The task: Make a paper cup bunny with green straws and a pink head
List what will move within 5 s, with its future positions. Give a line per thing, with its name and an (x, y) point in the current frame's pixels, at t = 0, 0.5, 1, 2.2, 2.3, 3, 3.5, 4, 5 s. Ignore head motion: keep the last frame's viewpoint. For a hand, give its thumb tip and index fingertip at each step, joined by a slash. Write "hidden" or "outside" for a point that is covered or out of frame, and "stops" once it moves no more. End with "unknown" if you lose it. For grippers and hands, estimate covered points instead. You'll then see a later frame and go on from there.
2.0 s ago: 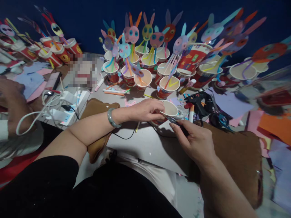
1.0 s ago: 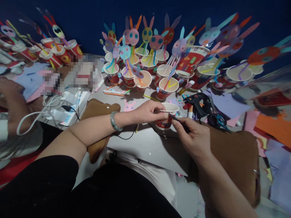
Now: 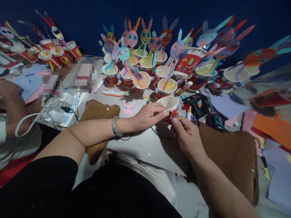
red paper cup: (168, 109) (170, 109) (169, 110) (171, 107) (171, 109) (162, 125) (161, 127) (162, 124) (161, 123)
small black scissors: (173, 117) (176, 119) (174, 118) (177, 118) (182, 117) (184, 121) (185, 126) (177, 131) (182, 128)
left hand: (173, 113)/(167, 120) (172, 115)/(170, 120) (173, 112)/(169, 121) (172, 110)/(169, 118) (171, 107)/(169, 112) (170, 121)/(168, 117) (170, 122)/(168, 121) (169, 123)/(169, 123) (168, 123)/(170, 123)
right hand: (172, 118)/(171, 126) (171, 120)/(171, 123) (170, 120)/(170, 125) (176, 116)/(173, 126) (182, 117)/(177, 126) (173, 121)/(175, 120) (170, 125)/(176, 121) (170, 128)/(168, 123) (172, 125)/(172, 124)

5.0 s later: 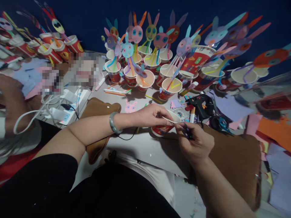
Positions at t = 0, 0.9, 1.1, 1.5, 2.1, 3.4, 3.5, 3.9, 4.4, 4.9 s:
red paper cup: (164, 124) (163, 126) (163, 126) (163, 128) (162, 129) (171, 131) (172, 129) (179, 115) (187, 116) (177, 129)
small black scissors: (186, 130) (181, 123) (180, 122) (180, 123) (178, 123) (192, 118) (193, 117) stops
left hand: (172, 124)/(174, 125) (171, 117)/(173, 116) (170, 118)/(171, 116) (170, 119)/(171, 117) (168, 121)/(169, 120) (172, 125)/(169, 123) (174, 123)/(169, 120) (176, 108)/(168, 108) (170, 114)/(167, 106) (173, 127)/(179, 108)
right hand: (175, 126)/(176, 125) (175, 125)/(179, 123) (174, 124)/(180, 123) (175, 124)/(180, 123) (175, 125)/(180, 125) (181, 122)/(185, 119) (183, 121)/(187, 117) (174, 124)/(187, 111) (199, 118)/(198, 110) (185, 124)/(182, 116)

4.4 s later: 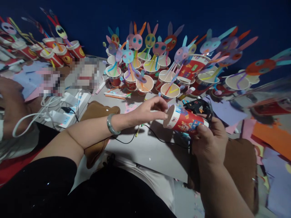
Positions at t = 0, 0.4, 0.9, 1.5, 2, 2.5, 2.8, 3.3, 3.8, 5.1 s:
red paper cup: (185, 121) (175, 133) (167, 122) (164, 104) (163, 104) (163, 104) (164, 106) (164, 105) (164, 105) (167, 111)
small black scissors: (191, 120) (192, 120) (207, 129) (180, 134) (180, 132) (181, 133) (180, 133) (180, 133) (180, 133) (174, 139)
left hand: (169, 119)/(166, 110) (172, 132)/(177, 113) (169, 132)/(174, 118) (171, 115)/(168, 94) (170, 121)/(168, 91) (173, 121)/(169, 92) (173, 123)/(169, 94) (172, 122)/(169, 95) (172, 119)/(169, 93) (173, 112)/(175, 100)
right hand: (196, 123)/(196, 115) (183, 128)/(180, 120) (217, 127)/(201, 124) (181, 128)/(171, 133) (179, 124)/(172, 131) (180, 124)/(173, 132) (180, 124)/(172, 132) (179, 124)/(173, 133) (178, 125)/(174, 134) (172, 131)/(166, 142)

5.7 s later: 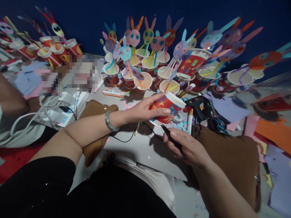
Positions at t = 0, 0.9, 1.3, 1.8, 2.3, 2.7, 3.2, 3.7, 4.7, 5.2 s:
red paper cup: (167, 111) (167, 112) (166, 112) (165, 114) (165, 116) (165, 116) (161, 130) (159, 131) (166, 113) (165, 121)
small black scissors: (171, 137) (169, 137) (169, 137) (167, 138) (167, 138) (168, 141) (185, 128) (181, 129) (190, 120) (179, 124)
left hand: (172, 112)/(178, 101) (173, 114)/(178, 101) (173, 113)/(175, 102) (173, 116)/(174, 106) (173, 116)/(175, 111) (173, 114)/(174, 112) (170, 125)/(173, 122) (172, 119)/(174, 123) (167, 110)/(167, 107) (170, 118)/(170, 117)
right hand: (169, 130)/(164, 140) (166, 132)/(163, 142) (166, 132)/(163, 143) (165, 131)/(161, 142) (164, 133)/(162, 144) (172, 142)/(169, 150) (171, 129)/(177, 127) (166, 138)/(167, 117) (185, 121)/(185, 118) (171, 125)/(174, 121)

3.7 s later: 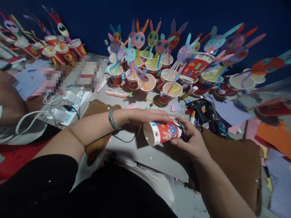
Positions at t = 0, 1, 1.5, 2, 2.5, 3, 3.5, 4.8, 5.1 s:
red paper cup: (162, 133) (169, 115) (169, 122) (169, 123) (170, 124) (170, 124) (166, 129) stops
small black scissors: (184, 131) (193, 122) (182, 126) (182, 126) (181, 127) (181, 127) (178, 128) (181, 128) (181, 128)
left hand: (175, 121)/(177, 125) (171, 111)/(170, 109) (173, 120)/(173, 118) (175, 122)/(168, 119) (177, 124)/(168, 120) (177, 125)/(168, 121) (175, 125)/(167, 119) (178, 127)/(168, 120) (179, 128)/(168, 121)
right hand: (169, 139)/(170, 119) (188, 123)/(188, 120) (174, 127)/(177, 123) (175, 127)/(177, 123) (176, 127)/(177, 125) (176, 128)/(177, 126) (175, 128)/(179, 129) stops

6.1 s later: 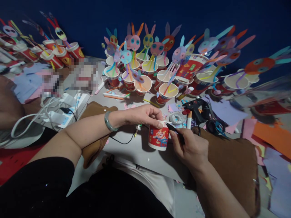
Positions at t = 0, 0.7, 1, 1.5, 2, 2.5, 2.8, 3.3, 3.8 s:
red paper cup: (158, 136) (159, 137) (158, 137) (161, 130) (170, 124) (167, 129) (169, 121) (174, 117) (166, 126)
small black scissors: (175, 130) (188, 124) (177, 129) (178, 123) (191, 119) (187, 122) (192, 122) (200, 129) (188, 123)
left hand: (167, 130)/(160, 125) (166, 131)/(165, 127) (165, 133)/(165, 129) (173, 122)/(166, 122) (188, 104)/(171, 114) (180, 117)/(169, 121) (175, 109)/(174, 106) (169, 131)/(178, 109) (172, 127)/(180, 107)
right hand: (171, 131)/(174, 132) (181, 129)/(181, 127) (169, 130)/(168, 131) (173, 125)/(172, 126) (183, 120)/(182, 122) (181, 123)/(180, 125) (184, 122)/(183, 124) (187, 126)/(189, 118) (180, 124)/(180, 125)

